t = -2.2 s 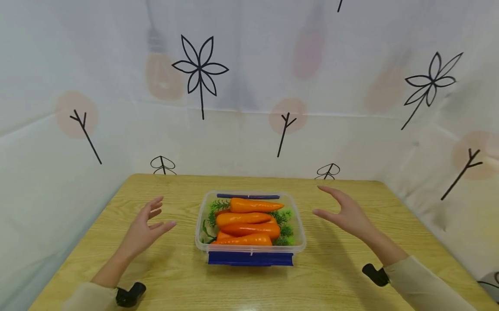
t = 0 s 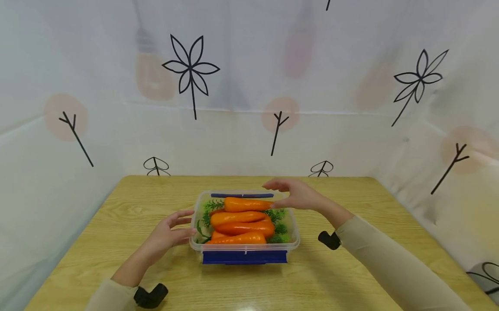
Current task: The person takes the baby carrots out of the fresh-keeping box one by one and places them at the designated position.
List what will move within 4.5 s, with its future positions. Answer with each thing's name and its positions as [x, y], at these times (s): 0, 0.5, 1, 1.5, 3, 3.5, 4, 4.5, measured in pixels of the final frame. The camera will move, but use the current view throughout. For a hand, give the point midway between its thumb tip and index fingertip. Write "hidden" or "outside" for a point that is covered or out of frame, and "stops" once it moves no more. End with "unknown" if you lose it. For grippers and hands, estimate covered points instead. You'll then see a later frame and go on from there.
orange carrot with green leaves: [247, 205] [247, 205] [247, 205] [247, 205] [251, 200] [258, 199] [270, 199] [284, 200]
right hand: [273, 197] [260, 194] [247, 198] [247, 205] [254, 198] [262, 198] [276, 198] [292, 199]

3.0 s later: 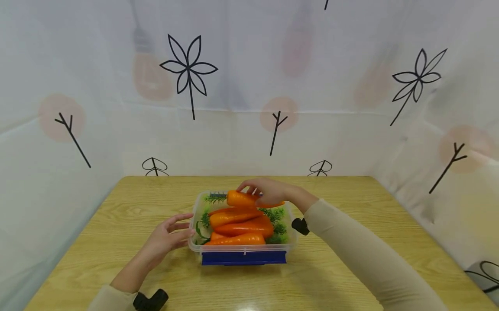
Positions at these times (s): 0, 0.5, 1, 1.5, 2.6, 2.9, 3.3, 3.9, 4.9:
orange carrot with green leaves: [250, 200] [257, 200] [270, 201] [283, 202] [307, 211] [308, 213] [307, 215] [302, 213] [302, 213]
right hand: [253, 198] [260, 198] [274, 198] [291, 199] [315, 201] [315, 204] [314, 207] [316, 204] [301, 190]

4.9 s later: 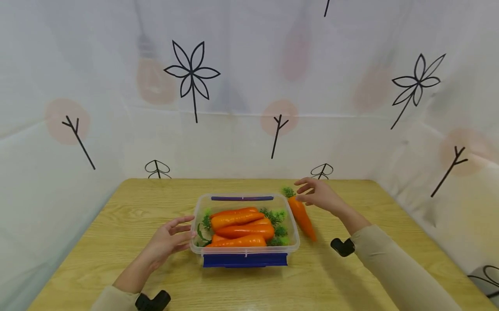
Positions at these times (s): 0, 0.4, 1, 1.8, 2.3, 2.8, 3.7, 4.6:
orange carrot with green leaves: [235, 218] [235, 218] [235, 218] [235, 218] [235, 218] [235, 219] [236, 216] [251, 206]
right hand: [302, 192] [291, 189] [272, 188] [248, 205] [243, 213] [241, 220] [245, 215] [262, 206]

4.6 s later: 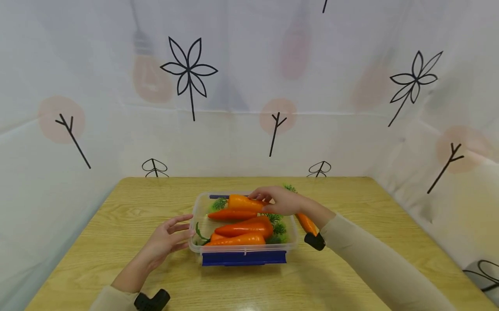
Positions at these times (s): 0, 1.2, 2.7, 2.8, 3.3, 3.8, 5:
orange carrot with green leaves: [250, 205] [283, 196] [315, 216] [315, 216] [313, 217] [311, 225] [311, 225]
right hand: [261, 205] [296, 199] [326, 213] [325, 213] [323, 214] [321, 201] [285, 203]

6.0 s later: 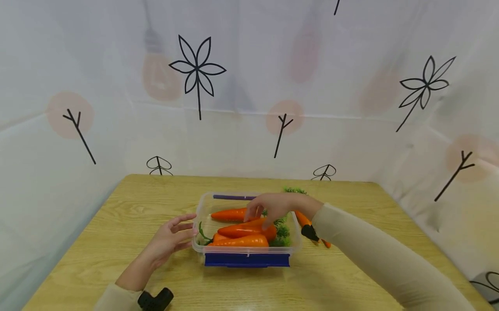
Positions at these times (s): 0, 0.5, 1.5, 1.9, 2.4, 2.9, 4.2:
red-orange carrot with green leaves: [249, 230] [250, 230] [251, 226] [246, 218] [249, 203] [264, 196] [323, 194]
right hand: [260, 227] [257, 233] [254, 233] [251, 224] [252, 211] [265, 200] [331, 193]

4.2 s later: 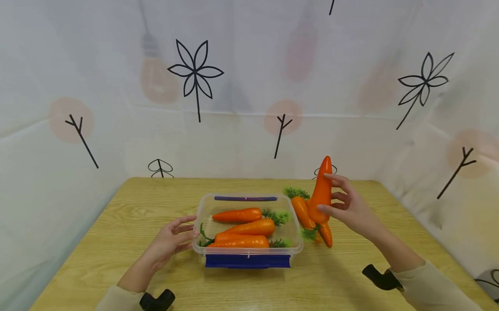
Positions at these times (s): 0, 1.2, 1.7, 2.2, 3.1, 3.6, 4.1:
red-orange carrot with green leaves: [321, 194] [336, 216] [332, 220] stops
right hand: [329, 192] [346, 210] [339, 215] [337, 218] [342, 205] [329, 200] [311, 203]

